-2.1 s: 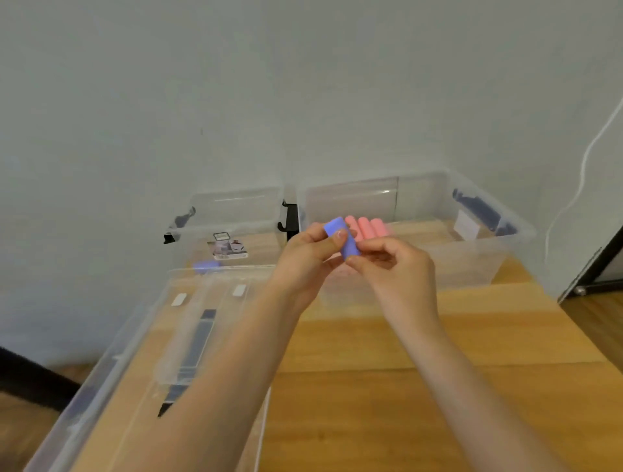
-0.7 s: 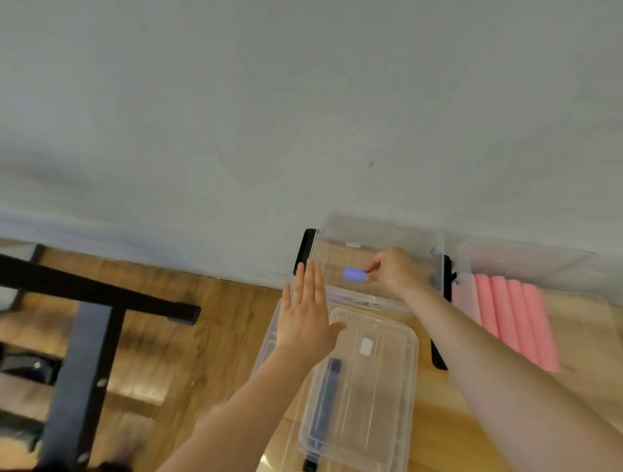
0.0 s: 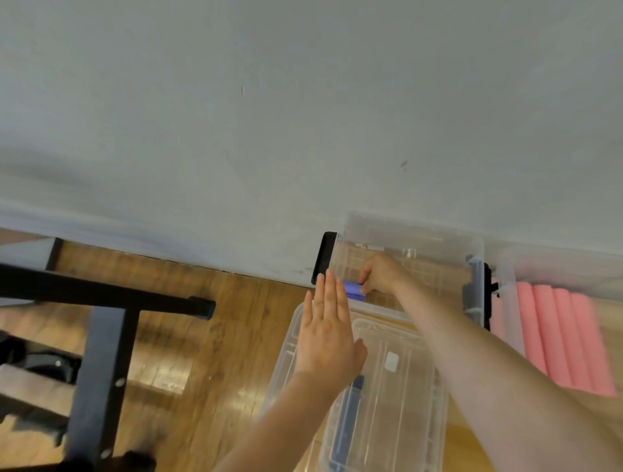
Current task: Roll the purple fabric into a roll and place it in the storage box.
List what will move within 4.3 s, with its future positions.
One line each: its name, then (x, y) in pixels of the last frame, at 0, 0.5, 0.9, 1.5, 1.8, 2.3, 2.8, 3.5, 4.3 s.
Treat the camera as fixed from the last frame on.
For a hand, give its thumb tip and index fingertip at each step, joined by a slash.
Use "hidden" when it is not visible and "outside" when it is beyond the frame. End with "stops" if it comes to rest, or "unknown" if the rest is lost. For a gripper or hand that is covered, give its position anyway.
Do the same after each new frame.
left hand: (360, 324)/(332, 272) (358, 326)/(334, 273) (362, 329)/(336, 273) outside outside outside outside outside outside
right hand: (361, 291)/(358, 282) (368, 289)/(362, 277) (386, 292)/(381, 274) outside outside outside outside outside outside

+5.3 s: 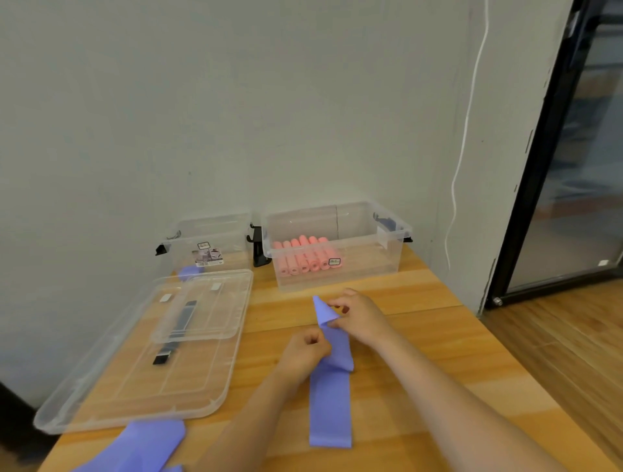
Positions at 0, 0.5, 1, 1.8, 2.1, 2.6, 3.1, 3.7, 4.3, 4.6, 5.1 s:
purple fabric strip: (332, 370) (331, 372) (329, 370) (326, 352) (333, 349) (337, 343) (337, 364) (339, 374) stops
left hand: (326, 350)/(318, 350) (324, 332)/(321, 344) (316, 297)/(323, 302) (308, 286)/(302, 277) (338, 341)/(326, 318) (335, 351)/(334, 331) (331, 435)/(337, 429) (343, 437)/(338, 431) (336, 434)/(337, 432) (339, 448)/(340, 439) (336, 438)/(337, 423)
right hand: (328, 322)/(322, 307) (347, 310)/(340, 306) (342, 305)/(342, 307) (331, 298)/(330, 290) (342, 299)/(338, 290) (355, 321)/(352, 312) (343, 430)/(343, 429) (358, 439)/(355, 440) (358, 437)/(353, 440) (357, 443)/(360, 443) (361, 432)/(356, 432)

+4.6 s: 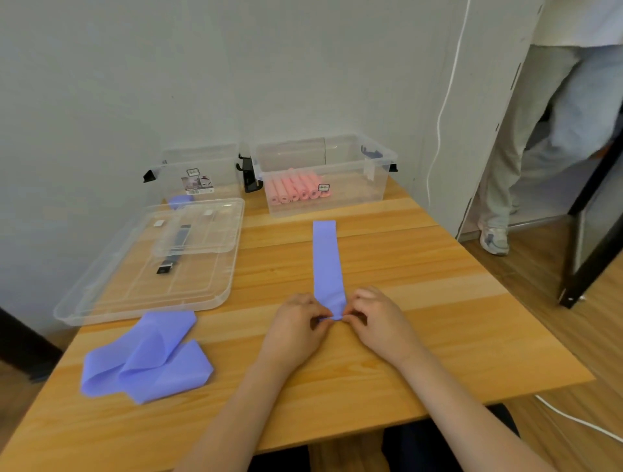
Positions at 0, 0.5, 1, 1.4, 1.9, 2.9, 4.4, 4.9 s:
purple fabric strip: (328, 272) (328, 271) (328, 269) (329, 268) (327, 266) (328, 263) (327, 258) (327, 254)
left hand: (330, 323)/(330, 318) (327, 317)/(327, 307) (327, 312)/(329, 320) (324, 313)/(325, 308) (319, 309)/(323, 303) (318, 302)/(324, 305) (325, 292)/(321, 304) (327, 293)/(325, 298)
right hand: (344, 319)/(346, 320) (347, 313)/(344, 313) (349, 312)/(344, 311) (348, 308)/(343, 304) (347, 304)/(342, 301) (346, 297)/(340, 296) (338, 291)/(336, 303) (334, 289)/(333, 296)

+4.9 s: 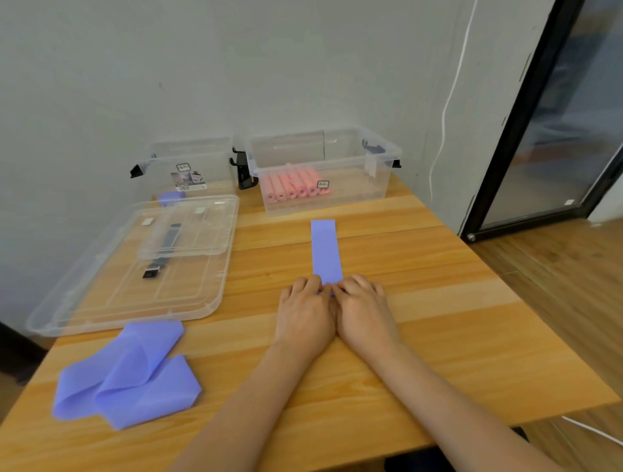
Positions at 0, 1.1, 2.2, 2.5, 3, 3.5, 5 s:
left hand: (326, 301)/(324, 305) (317, 284)/(319, 275) (319, 287)/(320, 279) (316, 277)/(317, 268) (318, 276)/(316, 264) (309, 283)/(313, 269) (313, 279)/(312, 270)
right hand: (333, 297)/(333, 304) (344, 282)/(337, 279) (346, 287)/(338, 280) (346, 277)/(338, 275) (345, 277)/(337, 269) (342, 277)/(339, 273) (338, 276)/(336, 271)

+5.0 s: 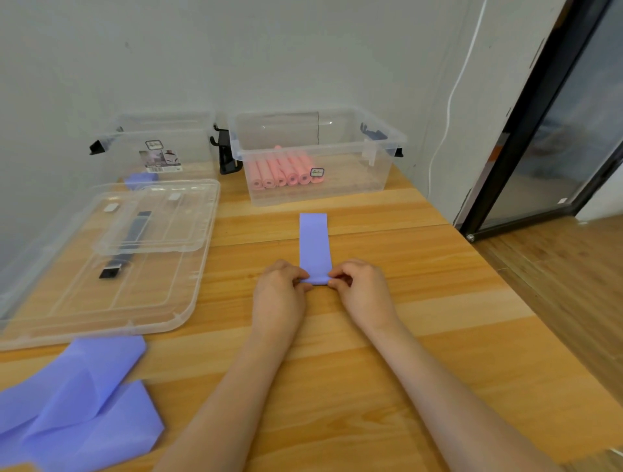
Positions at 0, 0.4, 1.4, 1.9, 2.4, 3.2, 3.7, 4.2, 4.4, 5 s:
left hand: (304, 283)/(303, 272) (307, 277)/(305, 263) (309, 291)/(305, 285) (314, 281)/(309, 265) (309, 271)/(313, 245) (304, 256)/(308, 249) (304, 257)/(302, 246) stops
right hand: (333, 280)/(330, 273) (334, 272)/(329, 266) (331, 277)/(328, 283) (331, 267)/(320, 254) (332, 272)/(321, 245) (334, 258)/(328, 256) (334, 257)/(328, 250) (332, 258)/(325, 246) (333, 256)/(328, 251) (330, 254)/(329, 254)

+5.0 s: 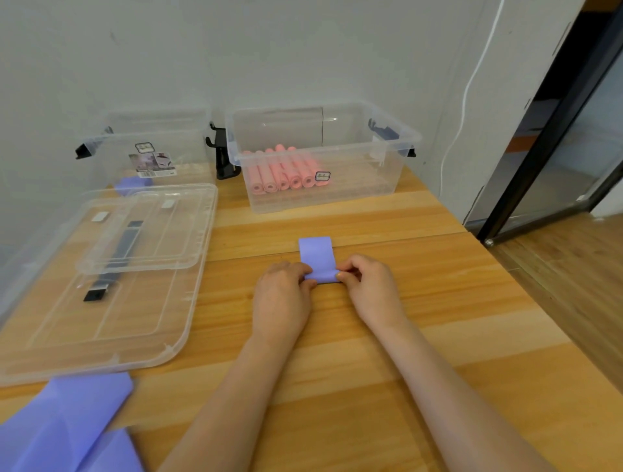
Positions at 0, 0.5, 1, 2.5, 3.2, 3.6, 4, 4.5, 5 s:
purple fabric strip: (319, 264) (321, 263) (320, 264) (321, 268) (323, 270) (324, 271) (325, 268) (326, 262) (296, 276)
left hand: (309, 276)/(307, 264) (310, 277)/(308, 264) (313, 277)/(308, 262) (313, 278)/(306, 265) (306, 272)/(306, 263) (312, 279)/(315, 265) (321, 271)/(312, 243) (313, 269)/(294, 241) (299, 272)/(300, 269)
right hand: (338, 270)/(337, 269) (332, 272)/(335, 263) (335, 273)/(335, 266) (334, 271)/(334, 265) (332, 274)/(332, 260) (333, 273)/(333, 264) (333, 264)/(332, 249) (333, 277)/(333, 259) (304, 296)/(305, 274)

